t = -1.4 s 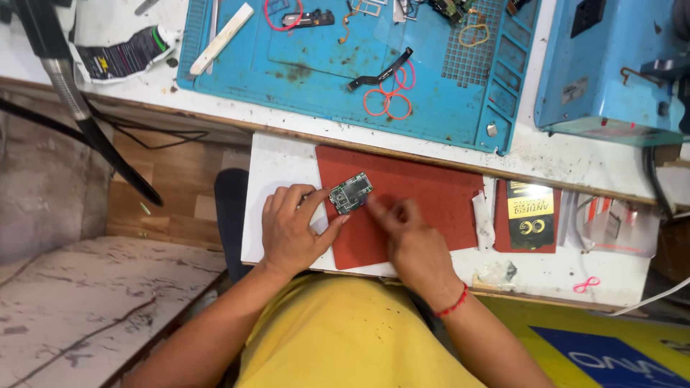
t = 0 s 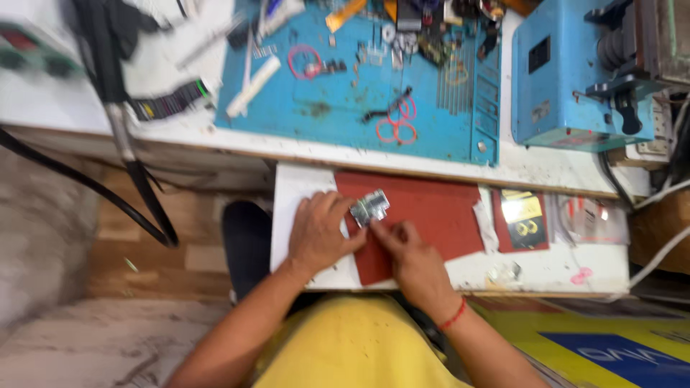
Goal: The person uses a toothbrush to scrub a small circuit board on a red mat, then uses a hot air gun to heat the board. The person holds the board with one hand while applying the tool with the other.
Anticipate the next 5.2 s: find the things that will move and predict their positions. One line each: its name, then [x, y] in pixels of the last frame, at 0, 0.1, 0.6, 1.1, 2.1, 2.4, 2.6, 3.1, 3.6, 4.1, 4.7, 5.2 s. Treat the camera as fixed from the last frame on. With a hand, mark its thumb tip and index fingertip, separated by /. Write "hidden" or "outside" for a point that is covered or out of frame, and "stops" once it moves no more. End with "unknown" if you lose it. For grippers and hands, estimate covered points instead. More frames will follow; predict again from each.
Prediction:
small green circuit board: [370, 208] [364, 212] [366, 210] [344, 216] [361, 211] [358, 212] [359, 212] [360, 212] [363, 209] [363, 210] [360, 211] [362, 203]
purple toothbrush: [364, 220] [380, 200] [379, 196] [356, 203] [366, 215] [371, 197] [376, 198] [367, 212] [350, 219] [360, 218] [365, 205] [379, 190]
left hand: [364, 232]/[355, 204] [361, 232]/[350, 210] [368, 228]/[361, 204] outside [356, 232]/[344, 205] [354, 234]/[341, 210] [356, 235]/[342, 211] [353, 237]/[339, 212] [354, 232]/[340, 205] [353, 230]/[340, 202] [356, 230]/[341, 201] [358, 227]/[346, 206]
right hand: [406, 249]/[381, 219] [410, 233]/[390, 205] [406, 227]/[387, 197] [388, 238]/[368, 209] [398, 248]/[372, 217] [399, 236]/[380, 204] [407, 236]/[387, 203] [397, 240]/[374, 211] [390, 248]/[360, 223] [393, 245]/[365, 220] [397, 236]/[372, 208] [403, 236]/[384, 205]

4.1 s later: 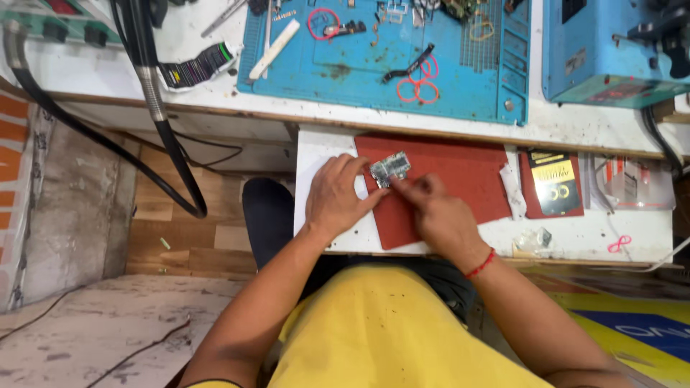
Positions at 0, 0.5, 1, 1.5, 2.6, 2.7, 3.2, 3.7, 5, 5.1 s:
purple toothbrush: [387, 178] [392, 165] [406, 150] [382, 175] [393, 168] [403, 166] [400, 154] [382, 161] [391, 149] [374, 175]
right hand: [421, 204]/[392, 179] [426, 197]/[400, 168] [431, 197]/[412, 166] [420, 205]/[398, 174] [426, 201]/[403, 172] [429, 203]/[407, 173] [423, 195]/[401, 168] [418, 189]/[396, 163] [423, 187]/[398, 160] [417, 199]/[389, 172]

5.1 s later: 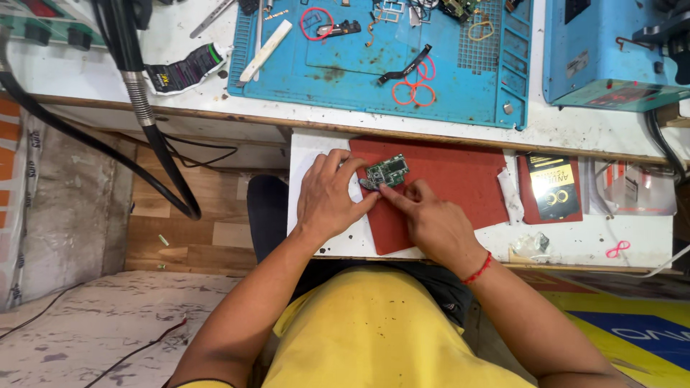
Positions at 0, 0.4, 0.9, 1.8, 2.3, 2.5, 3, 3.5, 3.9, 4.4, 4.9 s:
purple toothbrush: [373, 185] [372, 168] [397, 173] [399, 161] [380, 182] [383, 185] [397, 172] [401, 166] [382, 181] [395, 174] [400, 164]
right hand: [418, 209]/[389, 182] [412, 210]/[384, 179] [425, 208]/[404, 177] [427, 200]/[408, 170] [419, 211]/[396, 182] [424, 213]/[400, 182] [423, 215]/[401, 182] [424, 213]/[401, 177] [419, 220]/[395, 185] [419, 210]/[400, 176] [419, 205]/[400, 174]

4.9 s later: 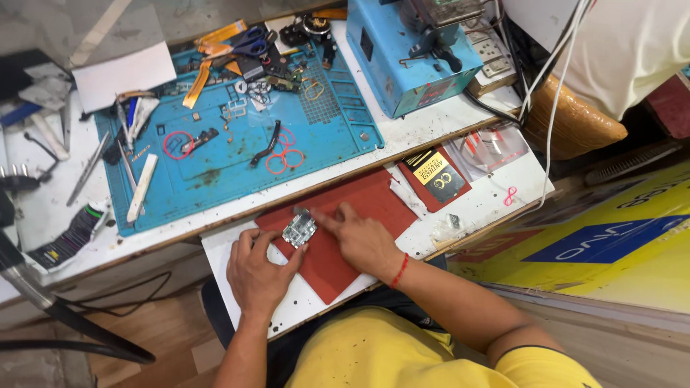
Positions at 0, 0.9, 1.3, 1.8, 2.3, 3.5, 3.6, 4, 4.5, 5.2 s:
purple toothbrush: [305, 212] [307, 230] [300, 235] [303, 227] [306, 208] [306, 208] [303, 228] [305, 227] [302, 236] [315, 205]
right hand: [338, 239]/[309, 220] [342, 243]/[309, 225] [349, 244]/[314, 227] [345, 243]/[313, 223] [346, 233]/[312, 221] [343, 230]/[315, 213] [343, 238]/[313, 224] [343, 237]/[312, 223] [346, 240]/[312, 229] [347, 219]/[321, 204]

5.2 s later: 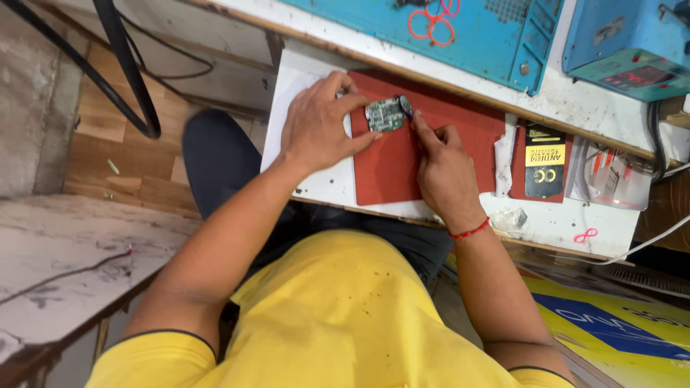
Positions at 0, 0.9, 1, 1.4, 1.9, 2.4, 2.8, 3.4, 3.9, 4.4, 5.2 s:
purple toothbrush: [408, 108] [411, 109] [391, 122] [399, 112] [397, 107] [375, 117] [392, 104] [395, 98] [402, 108] [395, 105] [379, 122]
left hand: [376, 138]/[365, 107] [376, 141]/[366, 111] [376, 140]/[366, 110] [386, 207]/[382, 214] outside [374, 134]/[369, 93] [375, 135]/[363, 99] [371, 136]/[358, 101] [372, 140]/[363, 106] stops
right hand: [427, 145]/[414, 111] [427, 154]/[408, 121] [424, 157]/[405, 123] [423, 151]/[406, 119] [419, 141]/[403, 111] [415, 154]/[392, 121] [422, 143]/[402, 107] [414, 148]/[395, 113] [416, 160]/[401, 122] [415, 151]/[398, 117] [414, 159]/[393, 124]

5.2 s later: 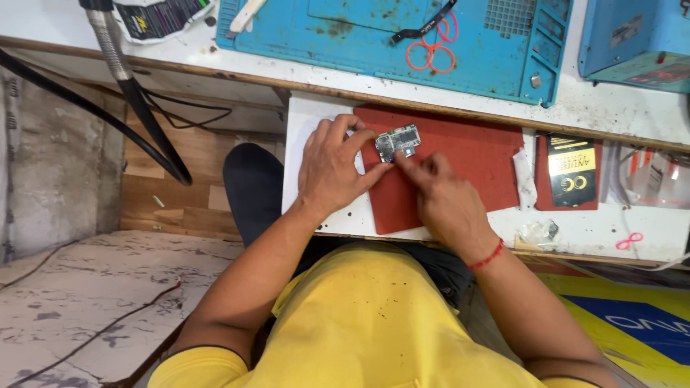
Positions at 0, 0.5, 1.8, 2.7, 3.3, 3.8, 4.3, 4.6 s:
purple toothbrush: [390, 149] [391, 150] [411, 141] [394, 156] [403, 135] [393, 143] [383, 156] [390, 144]
right hand: [430, 181]/[405, 149] [431, 184]/[405, 153] [437, 181]/[418, 149] [430, 195]/[405, 158] [437, 177]/[417, 139] [427, 177]/[404, 144] [426, 187]/[399, 154] [423, 187]/[398, 149]

